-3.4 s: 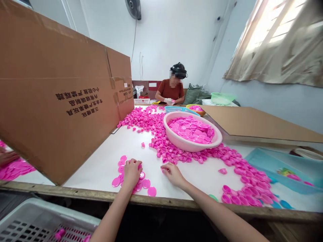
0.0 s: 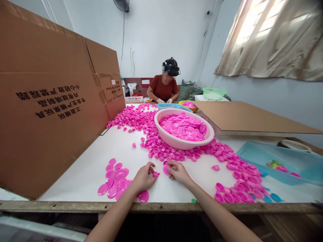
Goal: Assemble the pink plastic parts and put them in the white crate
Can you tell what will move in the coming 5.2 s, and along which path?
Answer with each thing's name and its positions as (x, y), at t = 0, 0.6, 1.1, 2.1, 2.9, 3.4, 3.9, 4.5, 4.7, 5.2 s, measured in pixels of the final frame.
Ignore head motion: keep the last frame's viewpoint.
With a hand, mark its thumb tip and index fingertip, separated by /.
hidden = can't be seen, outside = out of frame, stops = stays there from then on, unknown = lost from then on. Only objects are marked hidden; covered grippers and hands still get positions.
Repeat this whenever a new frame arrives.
pink plastic disc: (166, 169) (155, 177) (155, 189) hidden hidden hidden hidden hidden hidden hidden
pink plastic disc: hidden hidden hidden (131, 183) (168, 163) (155, 173) (160, 177) hidden hidden hidden
pink plastic disc: hidden hidden hidden hidden hidden hidden hidden (139, 192) (139, 192) (155, 183)
left hand: (156, 176)/(156, 168) (156, 168)/(154, 161) (154, 163)/(156, 163) (75, 223)/(70, 214) (157, 172)/(158, 168) (158, 177)/(153, 161) (161, 158)/(160, 153) (139, 168)/(144, 171) (72, 217)/(72, 212) (153, 160)/(154, 153)
right hand: (165, 166)/(165, 165) (154, 176)/(154, 174) (154, 186)/(152, 184) (130, 185)/(130, 180) (168, 160)/(169, 158) (154, 171)/(153, 169) (156, 175)/(155, 173) (140, 173)/(142, 181) (136, 181)/(136, 182) (154, 180)/(152, 176)

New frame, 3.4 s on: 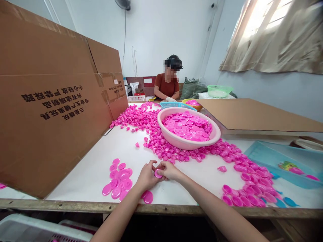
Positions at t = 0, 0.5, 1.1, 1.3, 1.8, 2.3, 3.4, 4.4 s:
pink plastic disc: (158, 173) (164, 178) hidden hidden hidden hidden hidden hidden
pink plastic disc: hidden hidden (143, 193) (143, 193) (159, 184) (171, 168) (159, 183) hidden
left hand: (162, 179)/(157, 161) (165, 159)/(163, 153) (142, 169)/(148, 173) (77, 218)/(77, 212) (156, 161)/(157, 153) (162, 170)/(161, 165) (157, 162)/(156, 162) unknown
right hand: (157, 172)/(157, 169) (160, 176)/(159, 174) (144, 175)/(145, 183) (139, 183)/(140, 183) (157, 181)/(156, 177) (170, 165)/(169, 162) (157, 180)/(160, 177) (150, 198)/(146, 192)

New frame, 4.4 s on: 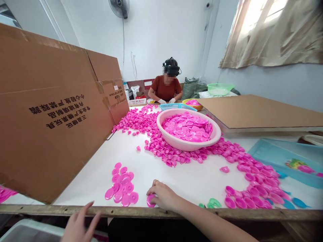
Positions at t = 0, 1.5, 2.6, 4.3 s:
pink plastic disc: (151, 200) (177, 177) (169, 188) hidden
right hand: (152, 202)/(147, 195) (175, 173)/(177, 172) (165, 186)/(169, 185) (153, 156)/(151, 153)

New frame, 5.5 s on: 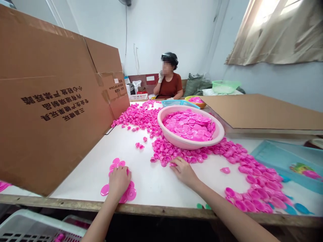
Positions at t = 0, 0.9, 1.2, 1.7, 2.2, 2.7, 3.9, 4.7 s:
pink plastic disc: hidden (166, 180) (165, 183) (167, 186) (158, 194) hidden hidden hidden
pink plastic cone cap: (172, 165) (166, 176) hidden hidden hidden hidden hidden hidden
pink plastic disc: hidden hidden hidden hidden hidden hidden (151, 175) (158, 175)
pink plastic cone cap: hidden hidden hidden hidden hidden (161, 165) (159, 175) (159, 172)
left hand: (129, 170)/(128, 171) (163, 173)/(164, 175) (163, 174)/(162, 179) (164, 169)/(164, 170) (158, 173)/(160, 178) (95, 195)/(95, 190) (149, 170)/(149, 168) (158, 168)/(156, 171)
right hand: (172, 167)/(168, 163) (163, 176)/(164, 176) (162, 178)/(165, 181) (162, 180)/(166, 181) (156, 185)/(159, 186) (165, 169)/(160, 166) (165, 172)/(162, 171) (158, 171)/(160, 170)

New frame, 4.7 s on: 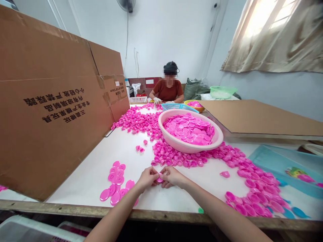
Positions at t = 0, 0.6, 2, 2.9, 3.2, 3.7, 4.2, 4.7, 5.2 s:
pink plastic disc: hidden hidden (174, 170) (166, 183) (167, 185) (162, 190) hidden hidden hidden
pink plastic disc: hidden hidden hidden (135, 190) (135, 190) (135, 190) (135, 190) (149, 183) (163, 177)
pink plastic cone cap: hidden hidden hidden hidden hidden hidden hidden (166, 166) (164, 184)
left hand: (159, 172)/(157, 175) (159, 163)/(159, 164) (163, 176)/(163, 173) (164, 163)/(162, 164) (164, 166)/(164, 166) (162, 168)/(161, 173) (87, 210)/(85, 204) (139, 185)/(139, 185) (161, 173)/(161, 175)
right hand: (159, 175)/(161, 174) (159, 175)/(161, 175) (174, 167)/(174, 165) (164, 180)/(167, 179) (164, 181)/(167, 179) (158, 184)/(160, 182) (166, 162)/(162, 163) (167, 168)/(162, 166) (167, 174)/(165, 172)

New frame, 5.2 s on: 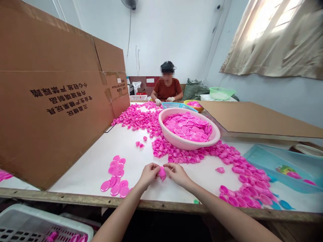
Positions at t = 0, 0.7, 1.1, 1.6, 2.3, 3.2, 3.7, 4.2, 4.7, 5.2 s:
pink plastic disc: (161, 171) (164, 179) (165, 177) hidden hidden hidden hidden hidden hidden hidden
pink plastic disc: hidden hidden hidden (133, 194) hidden (167, 165) (167, 162) (161, 169) (161, 173) (158, 175)
left hand: (160, 167)/(160, 169) (165, 167)/(163, 160) (163, 159)/(163, 162) (68, 209)/(61, 207) (156, 158)/(156, 158) (163, 176)/(161, 171) (161, 175)/(160, 169) (164, 175)/(160, 169) (160, 157)/(159, 159) (159, 159)/(157, 160)
right hand: (165, 168)/(163, 166) (164, 174)/(165, 173) (163, 174)/(164, 174) (134, 184)/(122, 184) (172, 178)/(165, 174) (167, 162)/(166, 159) (167, 159)/(167, 157) (159, 168)/(161, 167) (159, 169)/(162, 169) (157, 170)/(159, 171)

